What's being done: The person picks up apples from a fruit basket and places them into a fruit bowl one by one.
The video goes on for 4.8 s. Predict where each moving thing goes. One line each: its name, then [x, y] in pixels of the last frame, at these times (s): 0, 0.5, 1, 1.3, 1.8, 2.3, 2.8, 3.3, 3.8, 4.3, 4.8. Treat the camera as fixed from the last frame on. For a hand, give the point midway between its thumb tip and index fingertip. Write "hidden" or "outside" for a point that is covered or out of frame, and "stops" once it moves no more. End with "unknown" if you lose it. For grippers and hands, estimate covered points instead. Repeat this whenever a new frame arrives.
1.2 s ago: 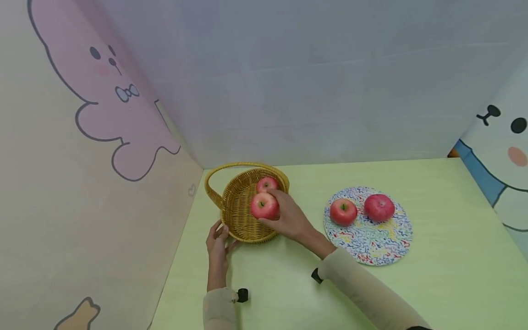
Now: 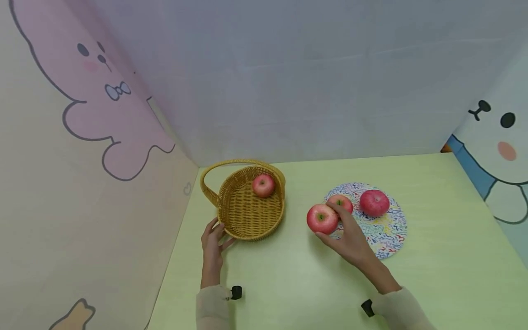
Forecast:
red apple: [322, 219] [345, 219] [363, 223] [373, 227] [377, 228] stops
right hand: [321, 220] [343, 220] [360, 224] [369, 226] [375, 226] [379, 225] [380, 227] [383, 225] [383, 217] [378, 214] [358, 213]

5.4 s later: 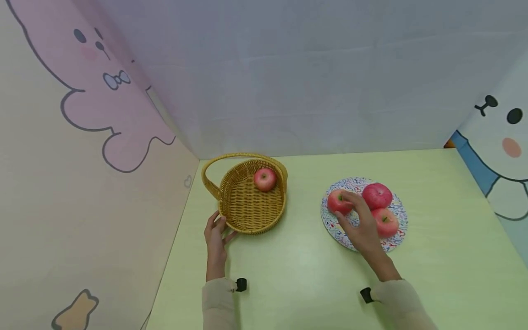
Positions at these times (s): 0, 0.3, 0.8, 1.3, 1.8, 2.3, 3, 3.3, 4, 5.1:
right hand: [337, 206] [323, 204] [300, 205] [281, 203] [264, 194] [259, 181] [259, 175] stops

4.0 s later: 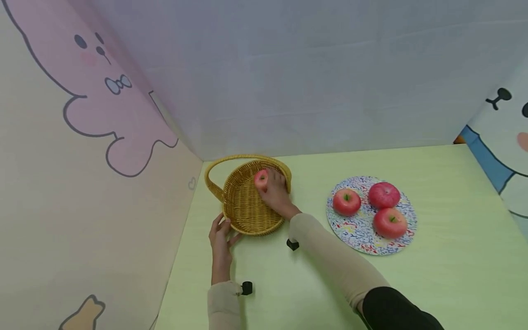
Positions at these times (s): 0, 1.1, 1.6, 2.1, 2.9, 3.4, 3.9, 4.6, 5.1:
red apple: [264, 181] [264, 179] [262, 181] [258, 183] [260, 185] [262, 188] [268, 192] [293, 195] [323, 200]
right hand: [261, 178] [261, 178] [261, 178] [255, 180] [259, 183] [259, 186] [266, 190] [291, 195] [322, 200]

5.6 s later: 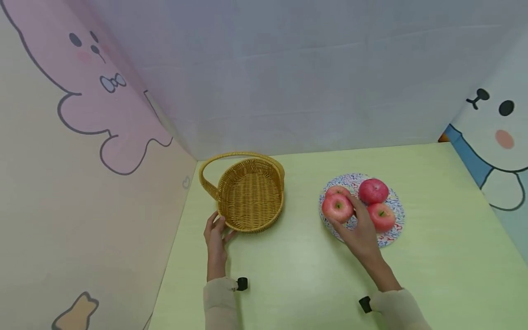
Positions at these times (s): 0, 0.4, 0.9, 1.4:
red apple: [337, 208] [347, 216] [345, 221] [346, 223]
right hand: [337, 207] [346, 216] [344, 219] [346, 222]

